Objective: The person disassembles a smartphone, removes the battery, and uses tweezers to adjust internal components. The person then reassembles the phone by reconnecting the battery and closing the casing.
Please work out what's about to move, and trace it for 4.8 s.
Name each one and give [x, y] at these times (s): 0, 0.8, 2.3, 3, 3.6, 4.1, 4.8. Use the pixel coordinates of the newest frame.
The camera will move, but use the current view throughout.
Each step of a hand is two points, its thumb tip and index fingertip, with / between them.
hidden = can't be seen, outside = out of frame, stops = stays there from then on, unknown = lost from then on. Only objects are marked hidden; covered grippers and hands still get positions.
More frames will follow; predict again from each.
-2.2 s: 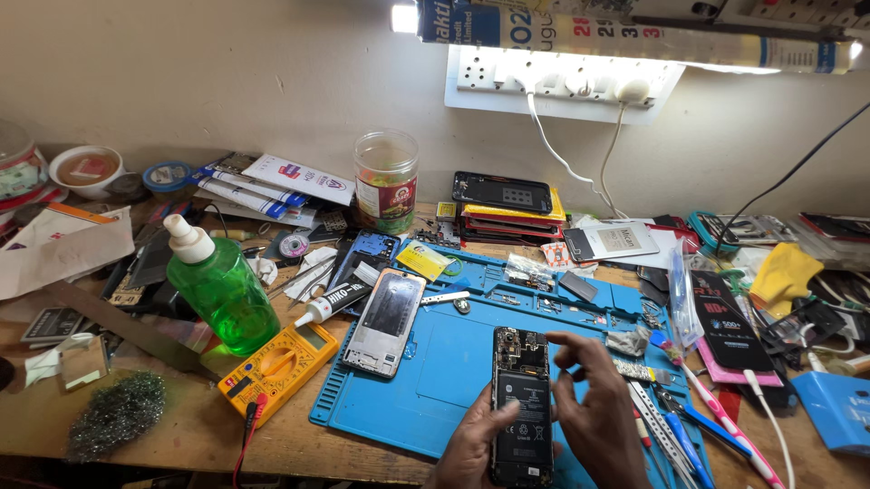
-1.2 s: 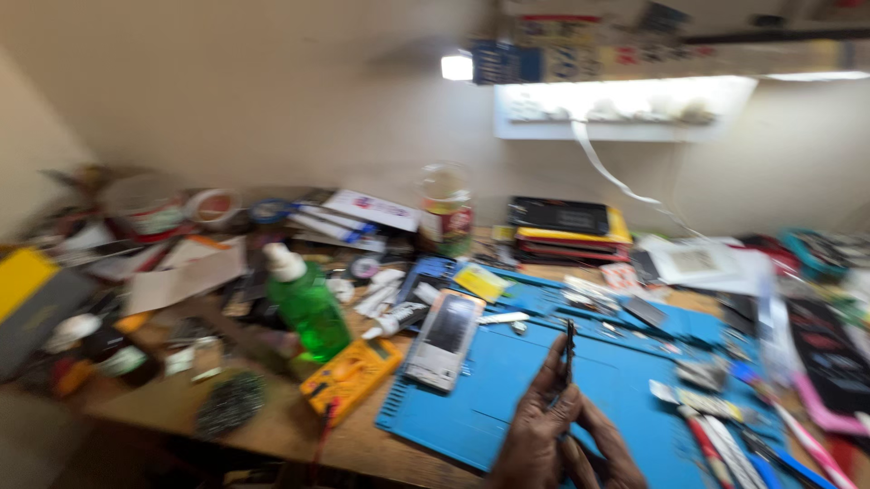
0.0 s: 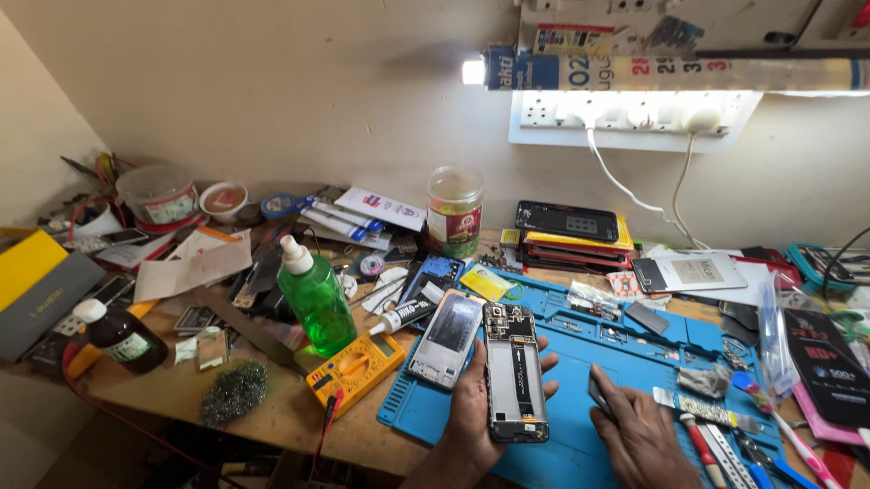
opened smartphone body: [515, 374] [526, 437] [525, 434] [515, 432] [504, 439] stops
blue phone housing frame: [432, 281] [432, 281] [426, 273] [422, 274] [402, 234] [402, 205] [459, 304]
black phone back panel: hidden hidden hidden hidden [405, 240] [412, 216] [474, 312]
black POCO camera cover: hidden hidden hidden hidden [415, 210] [403, 167] [457, 261]
left hand: [476, 343]/[525, 335] [519, 376]/[539, 387] [408, 261]/[407, 260] [407, 269]/[406, 264] [388, 222]/[390, 209] [385, 203]/[382, 186] [445, 293]/[477, 285]
right hand: [595, 409]/[600, 366] [566, 387]/[558, 388] [545, 393]/[559, 380] [541, 392]/[554, 375] [515, 353]/[528, 333] [438, 300]/[463, 250] [484, 348]/[496, 313]

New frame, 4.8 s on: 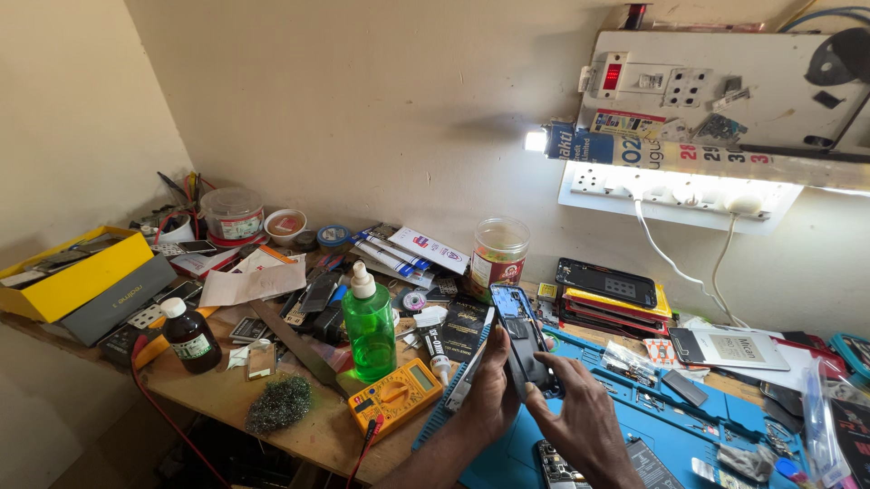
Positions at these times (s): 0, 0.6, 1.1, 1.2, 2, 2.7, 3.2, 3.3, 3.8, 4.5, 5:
opened smartphone body: [559, 470] [559, 470] [559, 470] [559, 470] [559, 470] [559, 470] [562, 459] [576, 457] [568, 466] [553, 476] [550, 467]
blue phone housing frame: [523, 340] [568, 333] [558, 366] [560, 369] [594, 436] outside outside [601, 486] [602, 488] outside outside
black phone back panel: [525, 353] [482, 338] [485, 366] [472, 345] stops
black POCO camera cover: [510, 303] [542, 288] [528, 322] [530, 326] [574, 385] [573, 452] [571, 454] [579, 446] [591, 448] [587, 462] [592, 477]
left hand: [496, 331]/[526, 329] [465, 315]/[476, 301] [486, 329]/[477, 304] [494, 329]/[494, 311] [561, 372]/[575, 354] [509, 414]/[508, 385] [521, 440]/[515, 414] [533, 453]/[517, 418] [576, 472]/[562, 416] [558, 455]/[575, 447] [568, 467]/[590, 471]
right hand: [528, 391]/[542, 358] [604, 360]/[574, 347] [622, 392]/[562, 376] [624, 397]/[563, 380] [670, 449]/[593, 424] outside/[610, 477] outside/[624, 481] outside/[640, 479] outside outside/[625, 488] [624, 473]/[614, 465]

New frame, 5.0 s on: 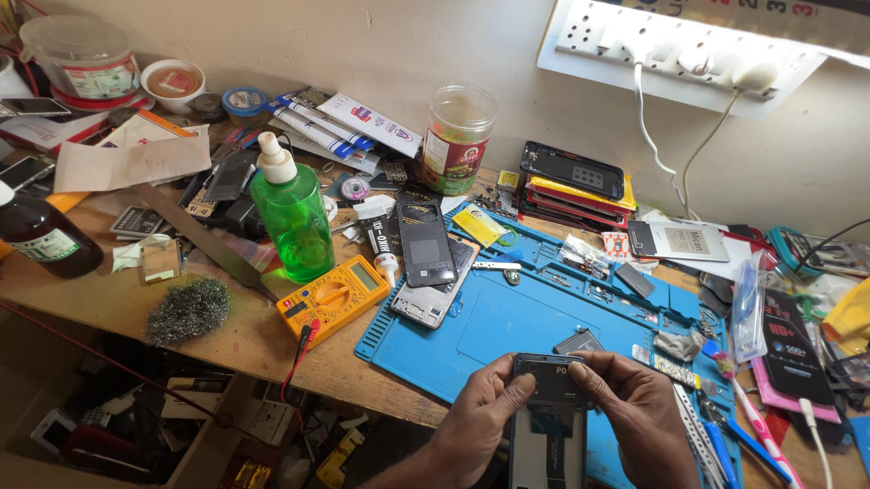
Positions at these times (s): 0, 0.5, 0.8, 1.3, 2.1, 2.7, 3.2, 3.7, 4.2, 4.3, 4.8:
opened smartphone body: [548, 428] [552, 430] [560, 435] [656, 476] [624, 474] [589, 448] [580, 442] [594, 437] [589, 430] [589, 433] [576, 436]
blue phone housing frame: [548, 428] [542, 431] [540, 431] [594, 448] [563, 416] [549, 410] [548, 415] [556, 412] [560, 415] [562, 419] [561, 426]
black POCO camera cover: [548, 378] [546, 382] [553, 388] [594, 442] [586, 376] [560, 357] [555, 356] stops
left hand: [529, 374]/[549, 375] [524, 369]/[544, 380] [533, 378]/[555, 378] [556, 440]/[577, 427] [552, 388]/[570, 375] [530, 366]/[546, 371] [527, 364]/[543, 371] [540, 389]/[552, 351] [549, 402]/[557, 354] [548, 405]/[558, 359] [549, 402]/[557, 351]
right hand: [578, 371]/[567, 363] [574, 377]/[563, 367] [584, 393]/[577, 379] [625, 467]/[635, 441] [624, 388]/[618, 375] [588, 379]/[573, 378] [580, 378]/[586, 351] [545, 378]/[554, 333] [542, 370]/[551, 334] stops

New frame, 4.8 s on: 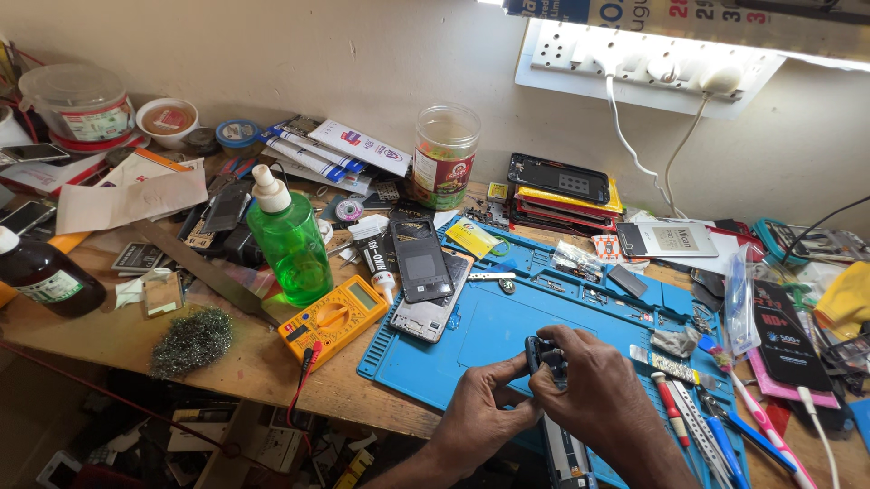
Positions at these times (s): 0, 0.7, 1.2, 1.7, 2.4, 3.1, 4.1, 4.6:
opened smartphone body: [561, 428] [564, 431] [554, 416] [550, 433] [552, 437] [534, 426] [528, 392] [528, 383]
blue phone housing frame: [561, 428] [564, 431] [554, 416] [550, 433] [552, 437] [534, 426] [538, 390] [537, 383]
black POCO camera cover: [549, 357] [548, 357] [549, 358] [551, 373] [549, 377] [612, 398] [625, 405] [626, 402]
left hand: [547, 404]/[553, 353] [547, 409]/[550, 354] [531, 401]/[534, 340] [530, 396]/[522, 339] [531, 399]/[532, 352] [525, 392]/[537, 352] [538, 436]/[540, 361] [526, 415]/[545, 362]
right hand: [534, 374]/[542, 336] [536, 374]/[541, 338] [566, 369]/[554, 322] [551, 394]/[545, 362] [548, 405]/[543, 360] [626, 383]/[626, 357] [611, 417]/[613, 396] [603, 422]/[608, 399]

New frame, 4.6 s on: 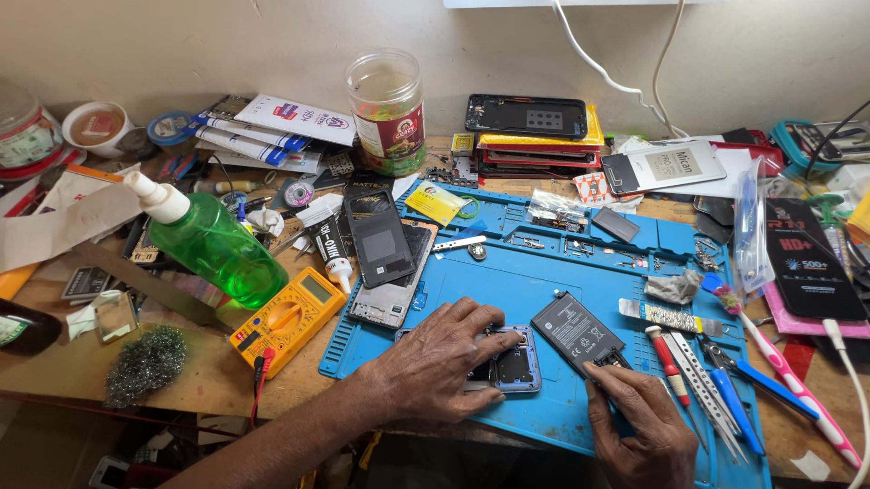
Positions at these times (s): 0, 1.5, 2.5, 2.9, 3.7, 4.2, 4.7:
metal tweezers: [697, 388] [683, 363] [739, 369] [589, 342] [588, 344] [591, 339] [570, 361]
right hand: [588, 391]/[591, 366] [679, 342]/[675, 324] [662, 387]/[672, 361] [546, 340]/[549, 321] [546, 342]/[547, 324] [549, 340]/[546, 325] [536, 347]/[538, 328]

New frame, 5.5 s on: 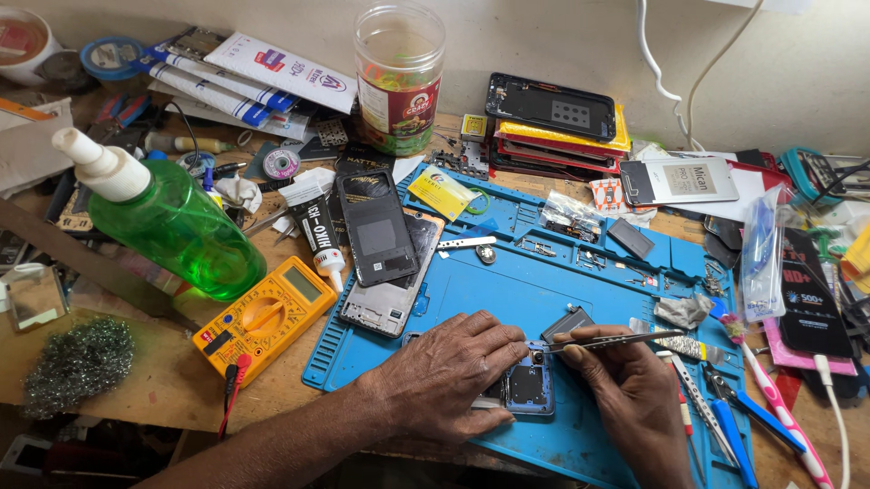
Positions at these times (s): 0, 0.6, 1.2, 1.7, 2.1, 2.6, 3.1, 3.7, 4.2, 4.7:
metal tweezers: [614, 341] [605, 332] [612, 340] [611, 356] [610, 353] [612, 351] [614, 353] [616, 361] [611, 368] [608, 361]
right hand: [573, 354]/[574, 335] [575, 351]/[566, 340] [583, 355]/[579, 339] [570, 366]/[565, 351] [574, 362]/[571, 344] [571, 358]/[568, 342] [570, 359]/[568, 343] [576, 363]/[574, 344] [569, 373]/[564, 351] [565, 371]/[559, 348]

